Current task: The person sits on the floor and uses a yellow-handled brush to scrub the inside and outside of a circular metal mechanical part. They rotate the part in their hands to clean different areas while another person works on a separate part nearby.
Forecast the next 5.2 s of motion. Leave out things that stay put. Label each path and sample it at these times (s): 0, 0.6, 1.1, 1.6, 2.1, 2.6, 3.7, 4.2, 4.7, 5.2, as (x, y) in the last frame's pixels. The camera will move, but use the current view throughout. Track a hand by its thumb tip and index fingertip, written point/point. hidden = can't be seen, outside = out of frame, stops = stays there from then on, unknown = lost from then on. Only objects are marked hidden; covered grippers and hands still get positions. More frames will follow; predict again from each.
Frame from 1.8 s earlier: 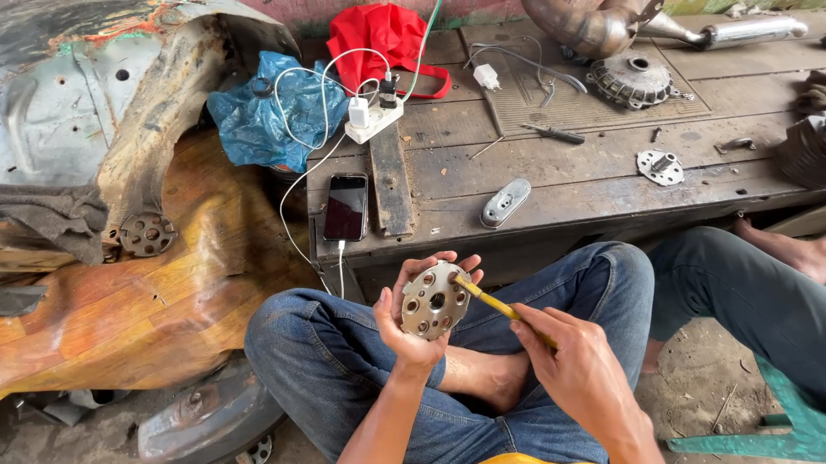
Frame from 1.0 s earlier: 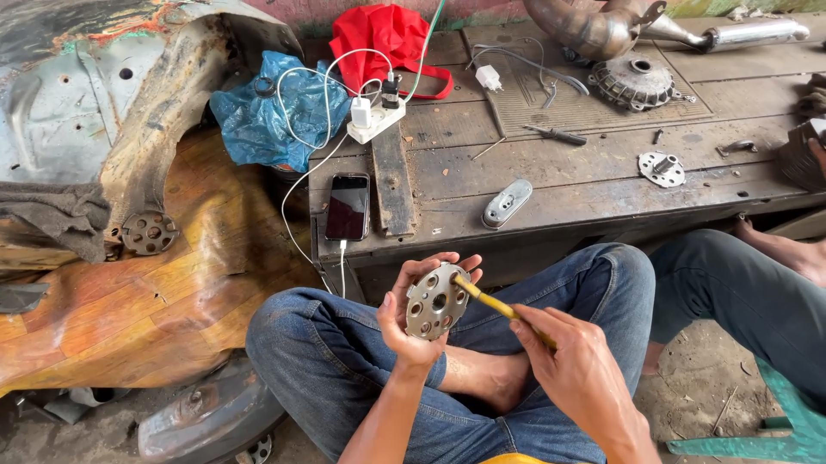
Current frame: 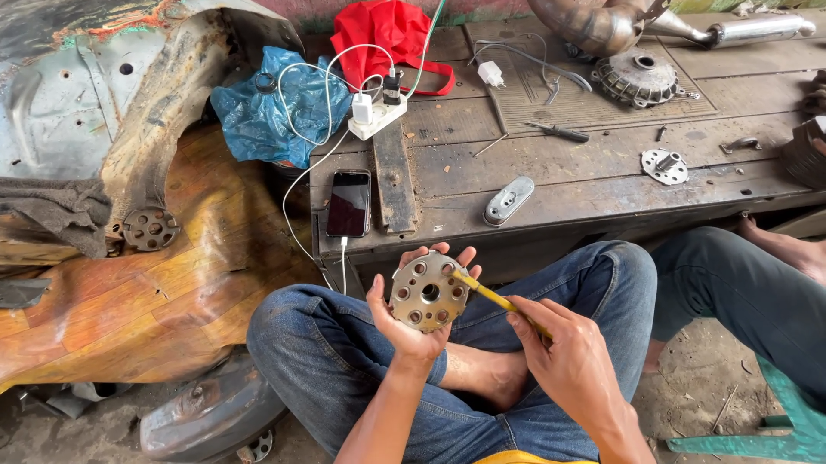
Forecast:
round metal clutch part with holes: (430, 293) (440, 299) (444, 296) (447, 298) stops
yellow-handled brush: (498, 300) (492, 305) (474, 322) (480, 310) (484, 312) (478, 313) (475, 315) (471, 321) (475, 320) (478, 318)
left hand: (380, 274)/(421, 257) (393, 275)/(438, 262) (399, 272)/(441, 256) (403, 272)/(448, 259) (402, 272)/(446, 259) (401, 272)/(445, 258) (403, 272)/(448, 257) (406, 273)/(449, 258) stops
right hand: (514, 317)/(511, 296) (504, 323)/(499, 300) (486, 337)/(479, 318) (493, 327)/(488, 308) (495, 328)/(487, 313) stops

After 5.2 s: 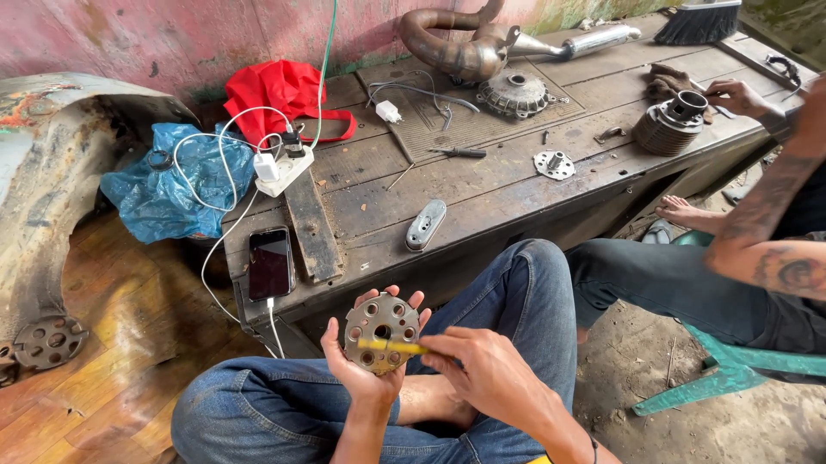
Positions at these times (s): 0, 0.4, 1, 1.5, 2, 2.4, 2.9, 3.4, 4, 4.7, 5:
right hand: (422, 358)/(417, 345) (426, 353)/(419, 337) (424, 353)/(418, 339) (424, 353)/(418, 343) (426, 352)/(418, 342) (426, 354)/(420, 341) (429, 357)/(421, 344) (430, 354)/(420, 338) (425, 351)/(418, 330) stops

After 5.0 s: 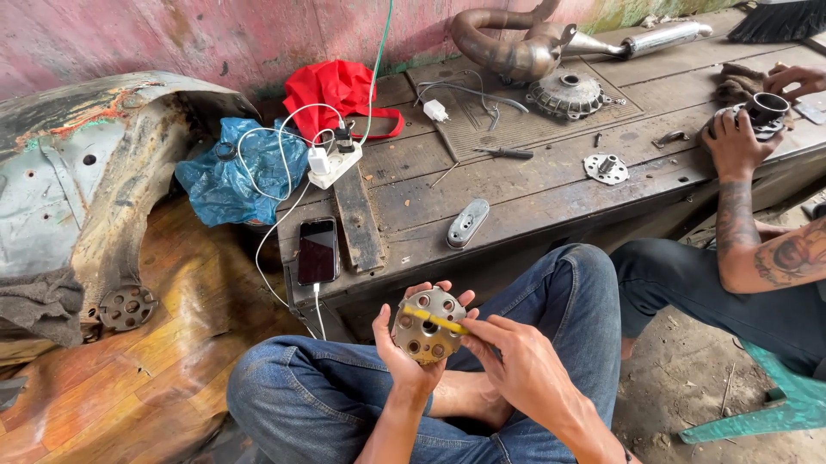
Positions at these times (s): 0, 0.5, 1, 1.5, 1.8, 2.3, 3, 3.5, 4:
round metal clutch part with holes: (430, 326) (423, 324) (423, 325) (423, 326) (423, 326) (424, 323) (388, 351) (386, 360) (430, 328)
yellow-handled brush: (450, 326) (459, 319) (464, 317) (463, 322) (462, 323) (467, 318) (439, 324) (440, 322) (478, 314)
left hand: (388, 305)/(428, 290) (379, 305)/(418, 289) (379, 306)/(418, 289) (380, 306)/(419, 289) (379, 305)/(419, 288) (381, 304)/(421, 288) (338, 334)/(379, 311) (336, 341)/(378, 318) (385, 306)/(430, 295)
right hand: (464, 340)/(459, 323) (474, 334)/(467, 318) (478, 333)/(472, 314) (479, 332)/(474, 317) (476, 336)/(475, 339) (481, 334)/(476, 319) (453, 341)/(451, 320) (458, 339)/(452, 318) (500, 324)/(488, 307)

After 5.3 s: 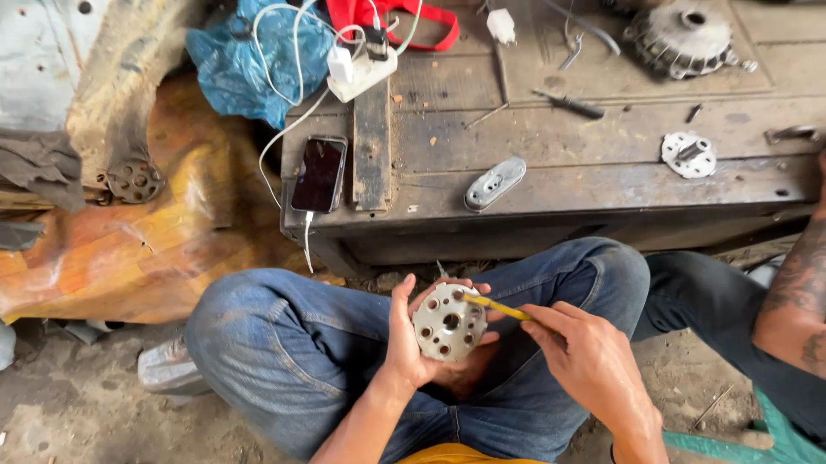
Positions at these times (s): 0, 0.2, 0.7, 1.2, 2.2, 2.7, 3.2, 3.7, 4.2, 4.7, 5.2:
round metal clutch part with holes: (449, 322) (468, 338) (449, 324) (439, 319) (459, 342) (437, 326) (425, 319) (475, 349) (534, 327) (580, 290) (470, 299)
yellow-handled brush: (511, 312) (532, 318) (545, 309) (501, 302) (517, 331) (514, 302) (459, 262) (499, 284) (581, 259) (627, 234) (490, 259)
left hand: (417, 276)/(467, 286) (431, 295)/(478, 298) (412, 293)/(469, 283) (415, 287)/(441, 290) (435, 309)/(466, 314) (408, 294)/(446, 293) (383, 304)/(425, 275) (409, 332)/(454, 304) (323, 287)/(340, 271) (407, 278)/(411, 269) (440, 269)/(471, 268)
right hand: (530, 326)/(523, 309) (552, 331)/(543, 311) (565, 324)/(545, 304) (510, 311)/(503, 298) (537, 338)/(524, 322) (526, 305)/(517, 299) (443, 291)/(435, 279) (480, 318)/(481, 329) (553, 304)/(546, 298) (596, 268)/(590, 256) (477, 289)/(488, 291)

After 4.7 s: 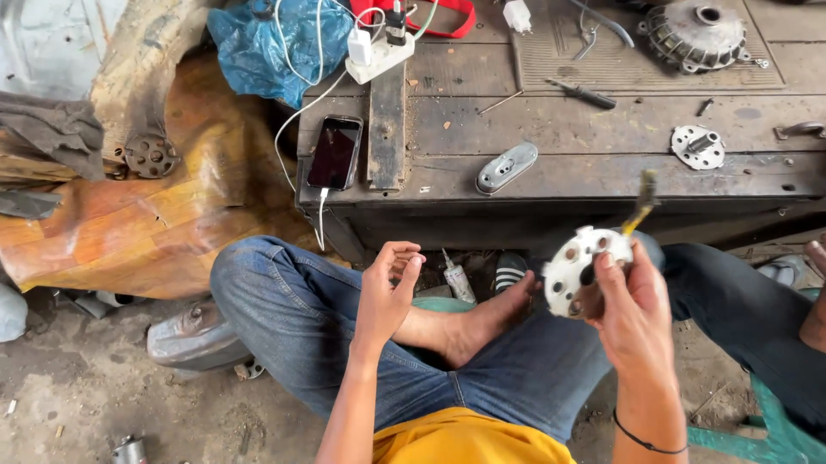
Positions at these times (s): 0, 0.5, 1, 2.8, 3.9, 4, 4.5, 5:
round metal clutch part with holes: (586, 273) (478, 281) (439, 299) (464, 263) (478, 331) (478, 338) (480, 357) (483, 375)
yellow-handled brush: (634, 219) (498, 243) hidden (643, 235) (531, 321) (535, 311) (549, 332) (562, 358)
left hand: (418, 257)/(421, 250) (450, 250)/(479, 252) (420, 253)/(441, 284) (421, 249)/(450, 223) (423, 301)/(485, 263) (424, 302)/(490, 271) (430, 314)/(501, 292) (434, 326)/(510, 304)
right hand: (602, 252)/(597, 241) (485, 271)/(495, 274) (822, 262)/(817, 234) (643, 259)/(660, 280) (574, 338)/(546, 307) (577, 341)/(548, 311) (612, 349)/(566, 324) (632, 362)/(576, 338)

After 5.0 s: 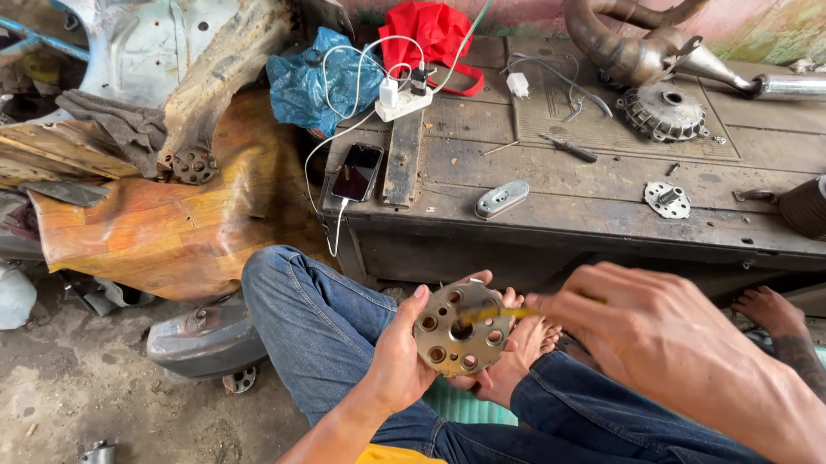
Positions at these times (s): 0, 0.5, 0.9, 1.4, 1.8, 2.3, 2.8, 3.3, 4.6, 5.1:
round metal clutch part with holes: (461, 330) (467, 332) (470, 335) (479, 345) stops
yellow-handled brush: (523, 312) (525, 318) (534, 306) (532, 315) (534, 298) (537, 307) (529, 317) (525, 315) (529, 314) (527, 302)
left hand: (425, 283)/(487, 277) (433, 288)/(497, 283) (434, 289)/(496, 286) (444, 297)/(512, 296) (444, 302)/(510, 300) stops
right hand: (577, 317)/(534, 293) (570, 323)/(535, 306) (568, 320)/(543, 299) (543, 319)/(539, 302) (545, 313)/(542, 296) (549, 313)/(548, 298) (542, 318)/(542, 305) (539, 320)/(536, 308) (557, 312)/(540, 301) (556, 308)/(537, 296)

